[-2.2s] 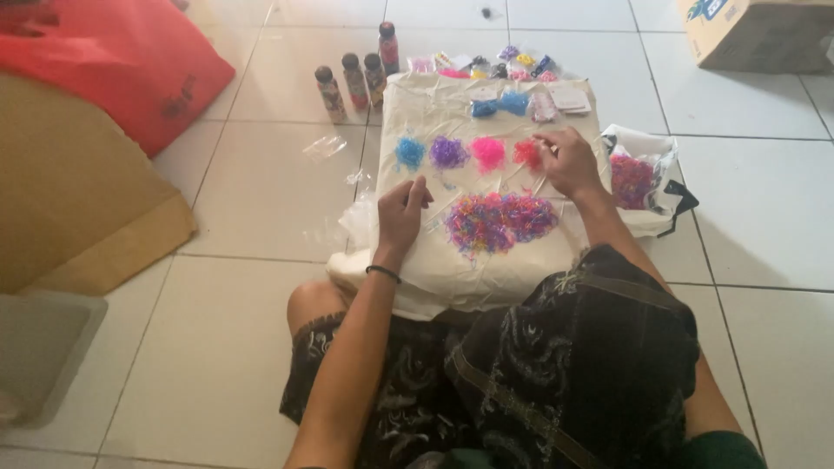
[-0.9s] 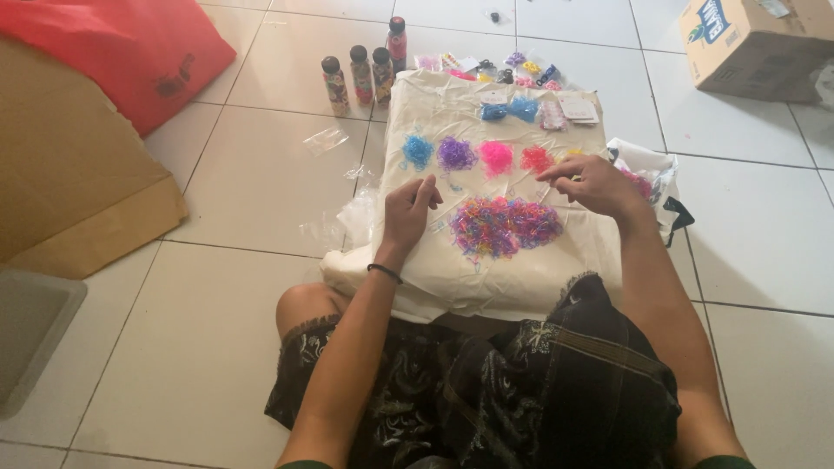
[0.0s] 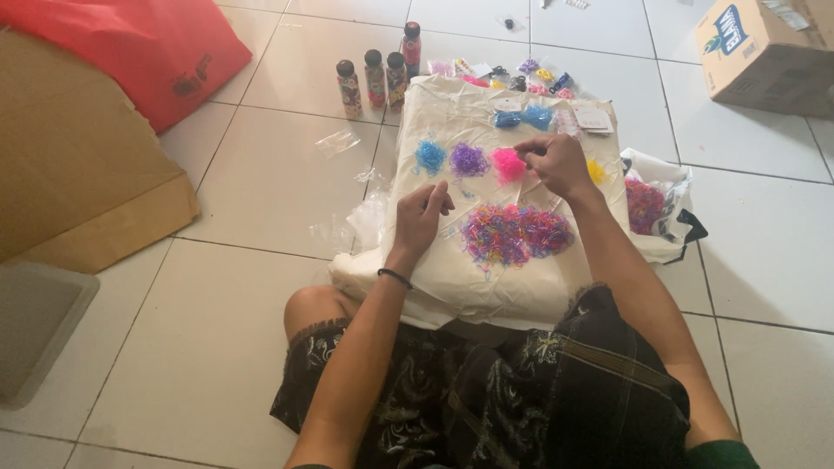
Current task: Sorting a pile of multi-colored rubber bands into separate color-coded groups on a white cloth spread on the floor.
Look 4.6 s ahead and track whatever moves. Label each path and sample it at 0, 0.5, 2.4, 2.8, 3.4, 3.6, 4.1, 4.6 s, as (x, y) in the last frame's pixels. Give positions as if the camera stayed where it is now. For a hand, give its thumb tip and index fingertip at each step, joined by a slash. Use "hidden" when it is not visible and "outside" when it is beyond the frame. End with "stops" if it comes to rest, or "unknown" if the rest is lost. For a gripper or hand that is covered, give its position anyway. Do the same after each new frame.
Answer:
right hand: (527, 159)/(516, 151) (527, 159)/(520, 149) (585, 203)/(582, 214) (577, 202)/(574, 209) (561, 205)/(560, 208) (560, 209)/(559, 212) stops

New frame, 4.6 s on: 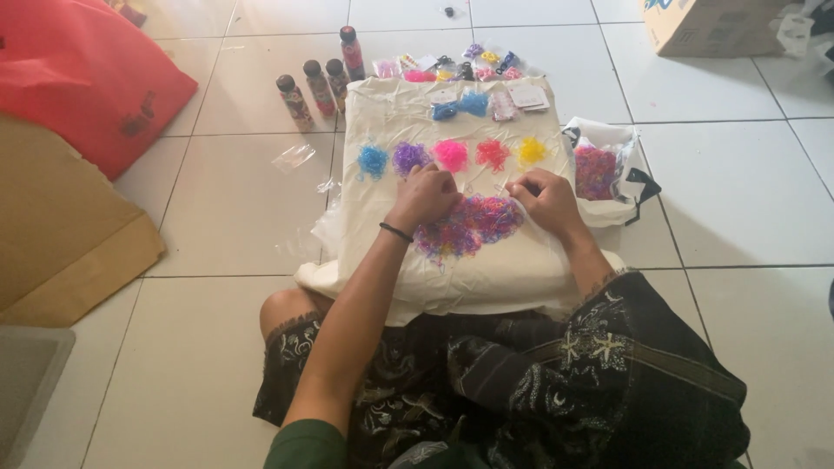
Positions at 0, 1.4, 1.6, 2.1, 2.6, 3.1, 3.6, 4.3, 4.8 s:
left hand: (459, 199)/(451, 194) (455, 200)/(454, 192) (454, 200)/(453, 193) (478, 161)/(478, 156) (486, 161)/(487, 158) (447, 152)/(447, 145) (458, 202)/(454, 196) (449, 154)/(446, 150) (432, 162)/(433, 156)

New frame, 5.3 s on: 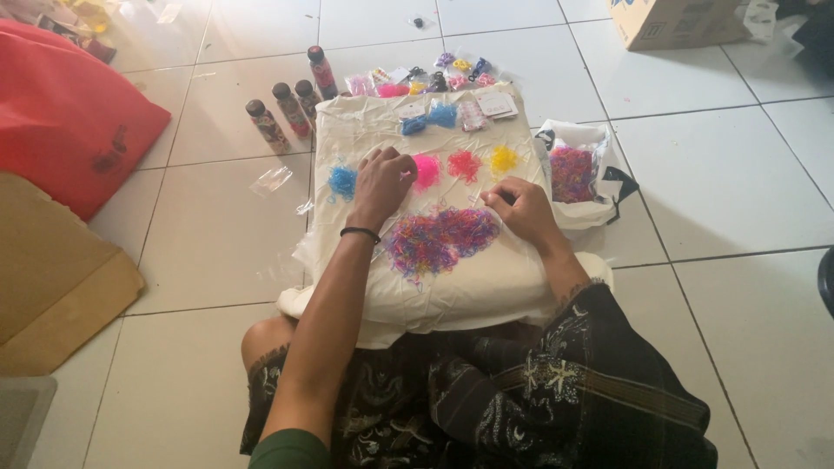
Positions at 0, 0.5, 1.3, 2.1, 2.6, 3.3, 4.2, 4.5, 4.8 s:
yellow rubber band: hidden hidden hidden hidden (422, 264) (471, 205) (454, 186) (515, 159) (519, 156)
left hand: (413, 174)/(415, 170) (488, 161)/(488, 155) (301, 175)/(304, 172) (318, 177)/(322, 172) (317, 178)/(320, 172) (319, 179)/(322, 173) (422, 193)/(420, 192) (374, 185)/(373, 185) (374, 185)/(373, 186)
right hand: (485, 198)/(488, 204) (533, 167)/(522, 188) (484, 198)/(486, 194) (427, 275)/(432, 262) (428, 267)/(431, 262) (474, 208)/(474, 205) (462, 185)/(459, 181) (511, 156)/(516, 152) (523, 161)/(523, 152)

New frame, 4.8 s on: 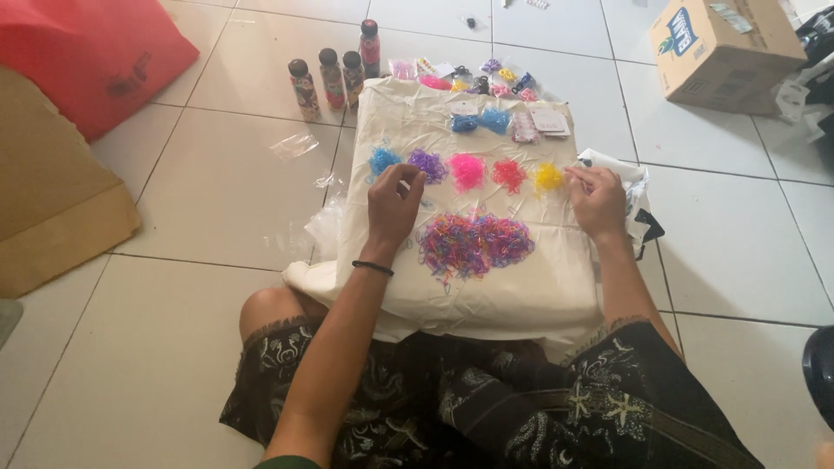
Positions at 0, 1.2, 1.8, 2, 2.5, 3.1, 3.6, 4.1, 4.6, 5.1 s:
left hand: (423, 174)/(421, 175) (416, 174)/(414, 171) (416, 167)/(411, 165) (422, 162)/(417, 159) (409, 158)/(408, 154) (413, 166)/(416, 158) (414, 157)/(415, 152) (404, 161)/(406, 155) (382, 153)/(384, 149) (447, 190)/(450, 183)
right hand: (569, 179)/(568, 170) (548, 197)/(548, 209) stops

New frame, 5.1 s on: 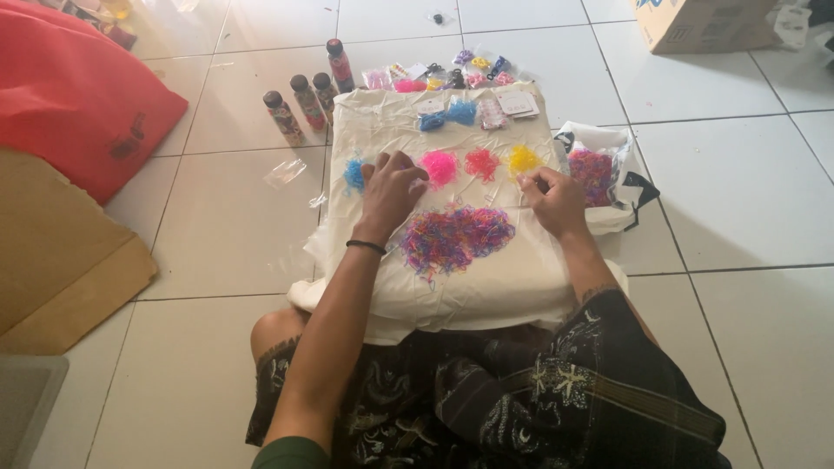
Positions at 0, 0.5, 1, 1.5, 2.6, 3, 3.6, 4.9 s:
left hand: (424, 188)/(425, 180) (398, 170)/(399, 166) (396, 198)/(392, 195) (406, 192)/(402, 189) (448, 207)/(447, 203) (439, 182)/(438, 179) (451, 206)/(449, 199) (357, 162)/(360, 154)
right hand: (521, 180)/(525, 193) (520, 178)/(525, 192) (522, 180)/(525, 193) (524, 179)/(526, 193) (521, 181)/(525, 193) (520, 181)/(524, 193) (520, 180)/(524, 194) (487, 202)/(492, 196)

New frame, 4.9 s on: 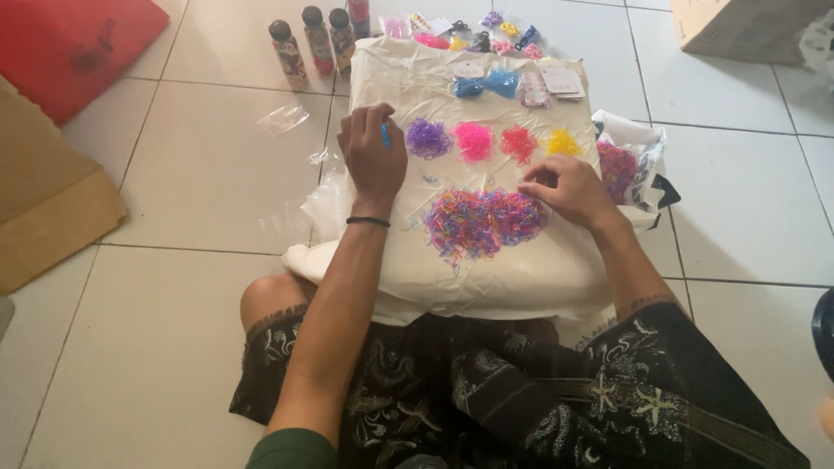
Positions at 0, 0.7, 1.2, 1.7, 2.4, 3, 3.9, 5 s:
left hand: (388, 121)/(394, 112) (387, 127)/(393, 116) (385, 125)/(389, 112) (387, 127)/(389, 113) (387, 127)/(390, 114) (378, 124)/(381, 109) (380, 128)/(379, 107) (405, 97)/(404, 76)
right hand: (523, 187)/(526, 181) (499, 180)/(496, 174) (504, 175)/(508, 176) (548, 157)/(550, 153) (523, 185)/(521, 180) (492, 142)/(499, 140) (539, 109)/(539, 108) (481, 181)/(481, 181)

